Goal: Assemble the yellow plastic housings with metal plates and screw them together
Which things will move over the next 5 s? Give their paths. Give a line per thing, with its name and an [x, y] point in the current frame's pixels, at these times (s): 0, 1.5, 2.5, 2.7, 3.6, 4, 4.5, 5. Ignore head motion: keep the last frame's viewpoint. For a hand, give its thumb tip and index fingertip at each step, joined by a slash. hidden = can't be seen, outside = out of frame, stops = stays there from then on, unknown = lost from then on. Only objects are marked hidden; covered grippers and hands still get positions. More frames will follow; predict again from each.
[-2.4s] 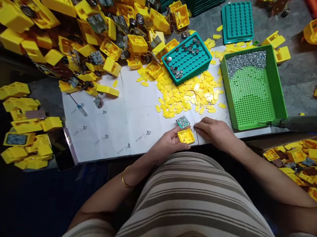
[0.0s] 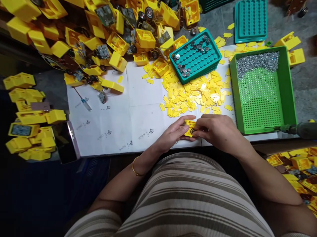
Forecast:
yellow plastic housing: [190, 128] [186, 126] [188, 126] [188, 124] [189, 124] [189, 126] [188, 127] [186, 123]
small gray circuit plate: hidden [199, 121] [201, 119] [196, 124] [191, 142] [191, 141] [190, 139] [191, 137]
left hand: [191, 126]/[196, 118] [195, 130]/[188, 119] [196, 125]/[192, 121] [192, 125]/[191, 117] [192, 127]/[192, 117] [189, 132]/[192, 117] [191, 134]/[192, 120] [190, 133]/[188, 116]
right hand: [195, 131]/[198, 133] [207, 131]/[202, 127] [201, 126]/[200, 119] [197, 128]/[198, 116] [196, 141]/[186, 136] [202, 136]/[190, 131] [202, 138]/[191, 137] [193, 143]/[188, 131]

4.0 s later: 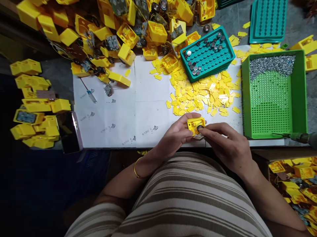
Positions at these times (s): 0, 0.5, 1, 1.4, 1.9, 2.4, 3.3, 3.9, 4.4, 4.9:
yellow plastic housing: [196, 126] [196, 127] [193, 123] [193, 125] [192, 126] [191, 128] [192, 130] [191, 130] [190, 124] [192, 121]
small gray circuit plate: [197, 141] [197, 139] [198, 137] [203, 133] [198, 132] [194, 135] [193, 135] [189, 135] [188, 128] [191, 127]
left hand: [196, 132]/[200, 117] [198, 134]/[200, 120] [196, 133]/[195, 116] [196, 134]/[195, 118] [197, 135]/[195, 120] [193, 135]/[195, 120] [197, 137]/[199, 124] [198, 136]/[200, 125] [197, 131]/[194, 117] [198, 129]/[198, 115]
right hand: [209, 137]/[197, 131] [208, 140]/[198, 137] [199, 144]/[195, 131] [204, 136]/[205, 132] [200, 136]/[202, 136] [201, 137]/[197, 133] [198, 135]/[192, 135] [199, 137]/[194, 140] [198, 133]/[190, 130] [197, 127]/[195, 127]

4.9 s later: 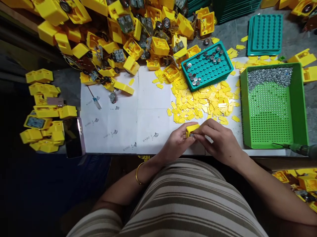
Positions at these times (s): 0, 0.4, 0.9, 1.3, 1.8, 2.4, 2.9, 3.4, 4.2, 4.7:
yellow plastic housing: [192, 130] [194, 132] [193, 130] [195, 130] [203, 131] [223, 134] [229, 130] [231, 131] [235, 134] [235, 134]
small gray circuit plate: [191, 136] [194, 135] [194, 134] [195, 134] [203, 130] [224, 135] [229, 130] [231, 131] [236, 135] [236, 134]
gray electric screwdriver: [310, 151] [310, 151] [310, 151] [310, 151] [310, 151] [310, 151] [310, 151] outside outside outside
left hand: [198, 138]/[198, 124] [191, 132]/[200, 122] [199, 135]/[201, 121] [194, 126]/[201, 121] [206, 133]/[208, 122] [231, 136]/[227, 126] [235, 133]/[231, 124] [236, 131]/[233, 126] [246, 134]/[236, 130] [245, 134]/[236, 130]
right hand: [197, 136]/[195, 136] [202, 135]/[196, 134] [202, 133]/[199, 136] [198, 127]/[198, 128] [202, 130]/[201, 124] [242, 138]/[247, 126] [232, 133]/[232, 122] outside outside outside

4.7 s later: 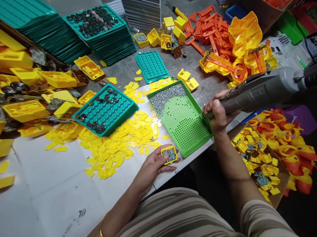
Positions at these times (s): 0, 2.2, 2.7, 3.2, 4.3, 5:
yellow plastic housing: [169, 155] [169, 156] [170, 155] [169, 160] [170, 109] [169, 152]
small gray circuit plate: [169, 155] [170, 156] [170, 155] [170, 159] [171, 109] [169, 152]
gray electric screwdriver: [255, 93] [233, 133] [237, 135] [242, 138] [272, 95] [253, 89]
left hand: [172, 153]/[172, 147] [172, 154]/[176, 148] [172, 155]/[175, 148] [171, 161]/[176, 152] [171, 111]/[177, 108] [170, 152]/[173, 147]
right hand: [214, 101]/[217, 98] [175, 166]/[176, 150] unknown

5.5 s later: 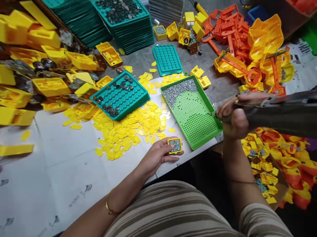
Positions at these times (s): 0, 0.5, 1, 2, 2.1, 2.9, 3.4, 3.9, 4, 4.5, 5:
yellow plastic housing: [174, 145] [174, 145] [175, 145] [175, 146] [175, 146] [186, 154] [193, 160] [158, 164] [153, 168] [121, 176] [119, 154]
small gray circuit plate: [175, 145] [175, 145] [175, 145] [176, 146] [176, 146] hidden hidden [158, 164] [153, 168] hidden hidden
gray electric screwdriver: [268, 91] [268, 91] [267, 90] [230, 137] [228, 135] [221, 143] [265, 121] [231, 133] stops

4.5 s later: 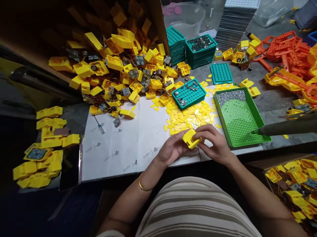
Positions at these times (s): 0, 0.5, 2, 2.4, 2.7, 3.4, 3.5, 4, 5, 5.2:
yellow plastic housing: [191, 138] [186, 127] [182, 126] [182, 126] [182, 126] [175, 119] [174, 118] [175, 118] [178, 120] [179, 120]
silver button battery: hidden hidden hidden hidden [195, 91] [181, 112] [178, 116] [180, 118] stops
silver button battery: hidden hidden hidden hidden hidden hidden hidden hidden [185, 109] [185, 116]
left hand: [186, 134]/[192, 132] [187, 126]/[186, 123] [183, 125]/[184, 123] [183, 125]/[183, 123] [182, 122]/[185, 121] [176, 117]/[178, 114] [175, 117]/[177, 113] [178, 117]/[179, 115] [177, 119]/[181, 117] [177, 119]/[180, 117]
right hand: [198, 143]/[193, 140] [188, 99]/[185, 100] [196, 84]/[196, 84] [195, 91]/[194, 89] [197, 91]/[195, 91] [182, 118]/[179, 117] [182, 117]/[177, 117] [180, 117]/[181, 120] [184, 109]/[186, 108] [184, 117]/[184, 114]

